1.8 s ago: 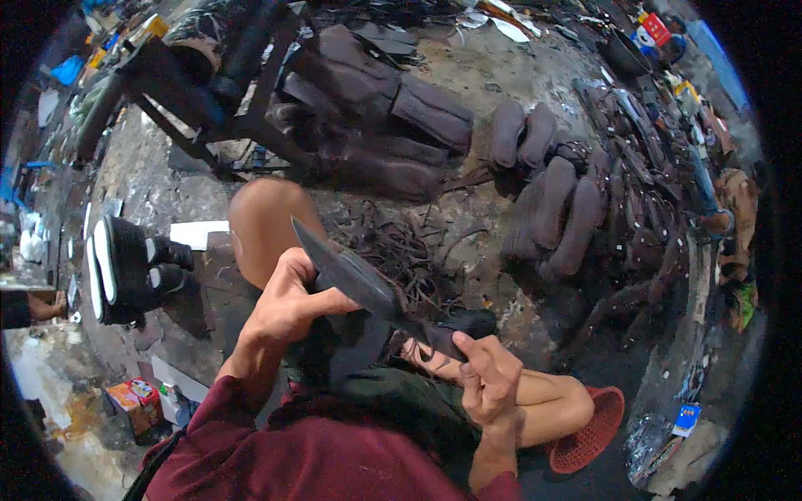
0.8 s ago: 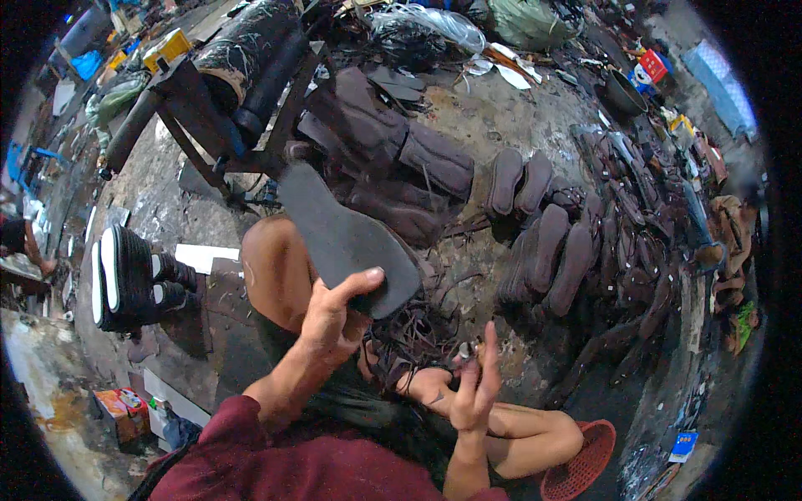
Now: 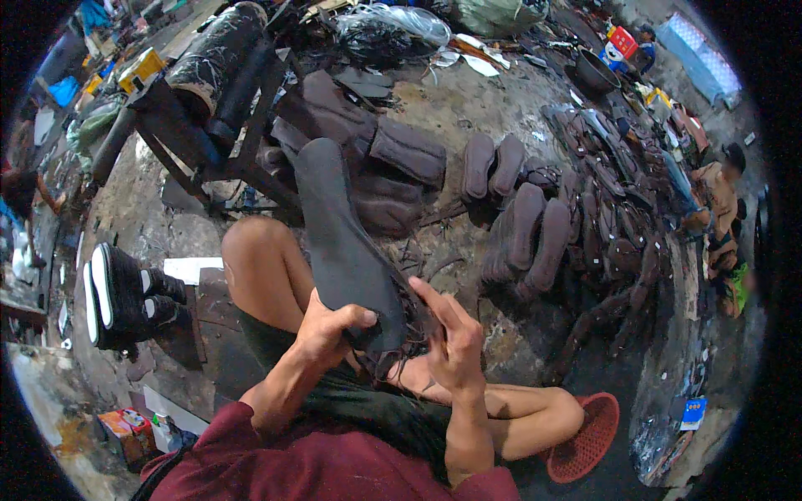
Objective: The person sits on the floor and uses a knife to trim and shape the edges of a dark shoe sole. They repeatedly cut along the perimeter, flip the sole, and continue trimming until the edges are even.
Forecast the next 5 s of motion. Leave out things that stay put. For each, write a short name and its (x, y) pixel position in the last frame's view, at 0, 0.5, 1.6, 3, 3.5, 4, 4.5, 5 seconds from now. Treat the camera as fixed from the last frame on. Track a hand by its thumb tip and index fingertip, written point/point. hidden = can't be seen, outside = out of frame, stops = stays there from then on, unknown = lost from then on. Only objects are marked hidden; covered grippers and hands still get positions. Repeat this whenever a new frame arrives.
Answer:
long curved knife with wooden handle: (399, 281) (480, 270) (440, 206) (398, 341) (378, 321) (334, 212) (352, 212) (305, 149)
dark shoe sole with brown lining: (345, 244) (348, 281) (472, 161) stops
dark shoe sole with brown lining: (406, 163) (406, 163) (406, 163) (329, 247) (323, 257) (323, 256) (328, 256) (313, 258)
dark shoe sole with brown lining: (412, 142) (412, 142) (412, 142) (389, 231) (383, 244) (386, 238) (392, 247) (391, 225)
left hand: (372, 314)/(373, 280) (337, 264)/(346, 248) (363, 260)/(363, 241) (326, 243)/(331, 241) (323, 267)/(327, 263) (326, 264)/(329, 259) (332, 268)/(334, 262) (311, 276)/(316, 267)
right hand: (426, 312)/(419, 279) (435, 346)/(444, 312) (410, 239)/(418, 237) (435, 400)/(431, 379) (403, 355)/(400, 341) (347, 306)/(354, 284) (379, 288)/(383, 269) (343, 207)/(351, 188)

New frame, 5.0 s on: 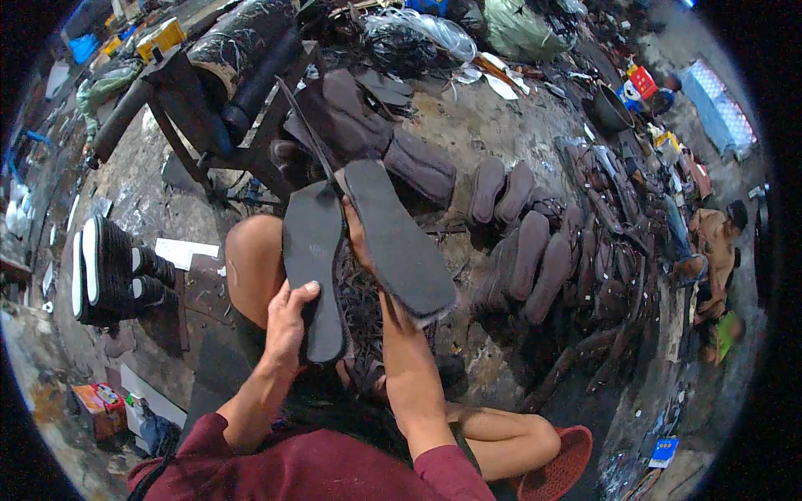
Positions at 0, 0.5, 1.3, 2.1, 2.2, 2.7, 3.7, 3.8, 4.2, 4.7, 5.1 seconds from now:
long curved knife with wooden handle: (320, 153) (332, 145) (480, 228) (421, 332) (422, 335) (408, 290) (374, 353) (348, 323) (287, 214) (372, 381) (360, 375)
dark shoe sole with brown lining: (315, 267) (309, 274) (328, 260) (369, 234) (367, 238) (350, 282) (314, 319) (312, 322) (316, 318) (313, 371) (349, 409)
dark shoe sole with brown lining: (395, 240) hidden hidden (422, 278) stops
left hand: (312, 286)/(317, 276) (298, 291)/(308, 283) (361, 266)/(356, 254) (376, 230)/(380, 230) (377, 236)/(381, 235) (356, 289)/(360, 276) (330, 348)/(332, 332) (330, 354)/(332, 337) (337, 367)/(340, 338) (327, 327)/(337, 329) (379, 402)/(382, 382)
right hand: (351, 218)/(360, 198) (360, 185)/(358, 174) (444, 278)/(448, 269) (422, 392)/(429, 372) (421, 392)/(429, 372) (435, 376)/(444, 347) (421, 393)/(411, 373) (403, 371)/(394, 349) (341, 279)/(336, 256) (403, 413)/(402, 393) (448, 406)/(441, 377)

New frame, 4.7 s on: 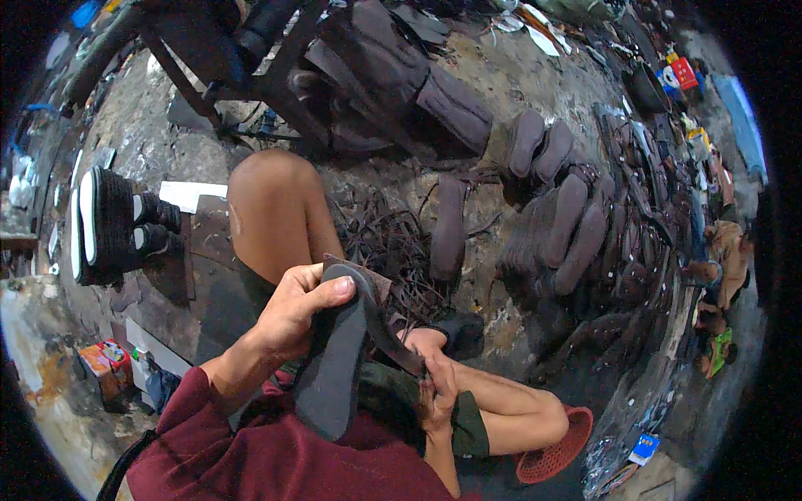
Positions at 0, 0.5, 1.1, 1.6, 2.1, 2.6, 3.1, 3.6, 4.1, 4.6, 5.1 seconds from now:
long curved knife with wooden handle: (391, 341) (384, 343) (529, 247) (429, 323) (357, 266) (506, 252) (582, 271) (596, 165) (421, 240) (551, 230) (396, 338)
dark shoe sole with brown lining: (336, 351) (364, 397) (389, 279) (365, 217) (339, 237) (424, 197) (539, 218) (567, 146) (553, 149) stops
dark shoe sole with brown lining: (447, 228) (447, 228) (447, 228) (447, 228) (447, 228) (447, 228) (447, 228) (447, 228) (454, 213) (442, 234) (330, 262)
left hand: (351, 288)/(362, 289) (408, 381)/(412, 355) (402, 308)/(412, 260) (383, 225)/(406, 238) (367, 287)/(359, 268) (426, 257)/(402, 204) (422, 249)/(423, 235) (433, 263)/(434, 250) (414, 241)/(412, 229) (437, 230)/(427, 214) (330, 244)/(333, 231)
right hand: (422, 378)/(422, 357) (478, 381)/(475, 350) (508, 347)/(511, 314) (448, 387)/(456, 366) (413, 332)/(412, 302) (421, 311)/(437, 291) (527, 274)/(535, 269) (572, 160)/(577, 163) (427, 241)/(457, 237) (472, 275)/(481, 281) (438, 393)/(435, 374)

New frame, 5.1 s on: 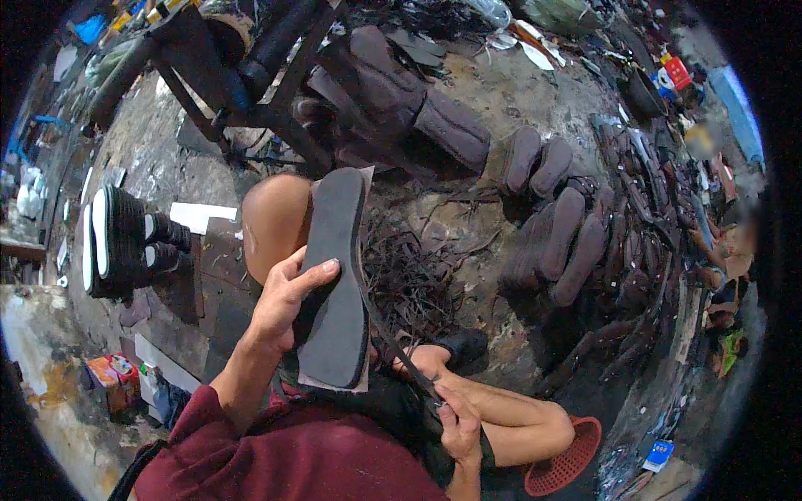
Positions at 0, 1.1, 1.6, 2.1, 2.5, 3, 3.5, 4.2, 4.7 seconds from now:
long curved knife with wooden handle: (401, 353) (377, 313) (377, 314) (464, 345) (447, 317) (363, 240) (398, 285) (404, 281) (416, 312)
dark shoe sole with brown lining: (336, 278) (328, 336) (395, 377) (350, 190) (409, 230) (361, 264) (343, 260) (351, 314) (409, 358)
left hand: (336, 262)/(340, 251) (342, 273)/(356, 272) (411, 361)/(408, 343) (375, 209)/(371, 195) (414, 258)/(419, 253) (382, 326)/(385, 302) (365, 318)/(371, 295) (362, 273)/(370, 262) (429, 357)/(430, 333)
right hand: (442, 406)/(439, 388) (408, 363)/(411, 336) (462, 369)/(458, 340) (466, 359)/(472, 335) (466, 375)/(474, 354) (410, 318)/(414, 284) (419, 330)/(421, 298) (443, 348)/(436, 325) (479, 362)/(483, 340)

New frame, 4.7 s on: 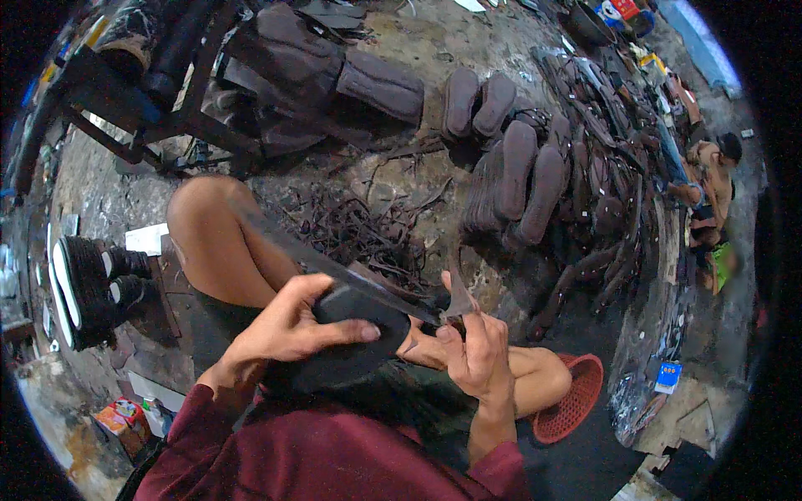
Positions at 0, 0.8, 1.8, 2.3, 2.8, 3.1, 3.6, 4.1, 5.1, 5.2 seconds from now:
long curved knife with wooden handle: (363, 286) (386, 291) (441, 175) (506, 225) (517, 156) (510, 119) (436, 101) (414, 142) (381, 325) (379, 329)
dark shoe sole with brown lining: (345, 344) (287, 204) (330, 271) (365, 208) (462, 115) (476, 91) (470, 97) stops
dark shoe sole with brown lining: (378, 96) (378, 96) (378, 96) (378, 96) (378, 96) (378, 96) (378, 96) (370, 99) (280, 214) (279, 218)
dark shoe sole with brown lining: (386, 74) (386, 74) (386, 74) (386, 74) (386, 74) (386, 74) (386, 74) (392, 84) (347, 191) (347, 193)
left hand: (378, 335)/(378, 307) (303, 225)/(318, 222) (312, 245)/(303, 226) (325, 202)/(302, 163) (347, 193)/(339, 176) (368, 204)/(359, 186) (366, 203)/(362, 191) (345, 190)/(323, 152) (280, 215)/(286, 211) (281, 220)/(285, 215)
right hand: (443, 328)/(443, 302) (409, 341)/(417, 312) (430, 249)/(421, 225) (428, 303)/(431, 265) (468, 157)/(479, 157) (474, 113)/(481, 119) (407, 117)/(417, 120) (391, 135)/(402, 135) (418, 387)/(417, 366) (412, 380)/(411, 360)

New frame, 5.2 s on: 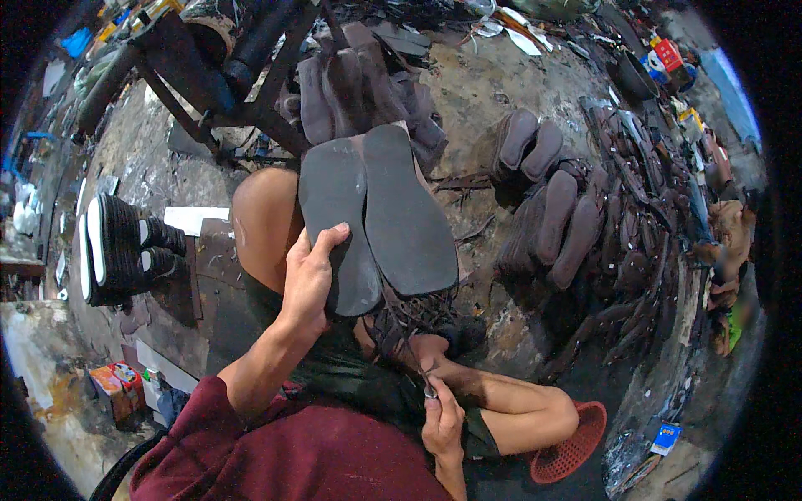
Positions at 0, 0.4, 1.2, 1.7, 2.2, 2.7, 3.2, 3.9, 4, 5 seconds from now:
long curved knife with wooden handle: (407, 344) (374, 277) (370, 211) (484, 124) (488, 329) (451, 273) (465, 272) (450, 223) (460, 230) (393, 282)
dark shoe sole with brown lining: (337, 225) (333, 227) (333, 229) (356, 260) (388, 182) (403, 196) (401, 220) (373, 267) (379, 269) (345, 257)
dark shoe sole with brown lining: (407, 213) (404, 218) (412, 230) (396, 194) stops
left hand: (343, 227)/(345, 224) (341, 233)/(343, 232) (336, 246)/(338, 238) (328, 273)/(345, 242) (414, 178)/(414, 173) (425, 193)/(433, 195) (423, 221)/(431, 223) (395, 290)/(403, 274) (397, 286)/(404, 267) (365, 295)/(361, 264)
right hand: (430, 397)/(433, 378) (405, 337)/(406, 318) (373, 235)/(373, 218) (440, 180)/(451, 160) (476, 350)/(495, 325) (447, 340)/(462, 318) (460, 340)/(478, 315) (473, 336)/(487, 298) (472, 337)/(488, 299) (425, 332)/(421, 305)

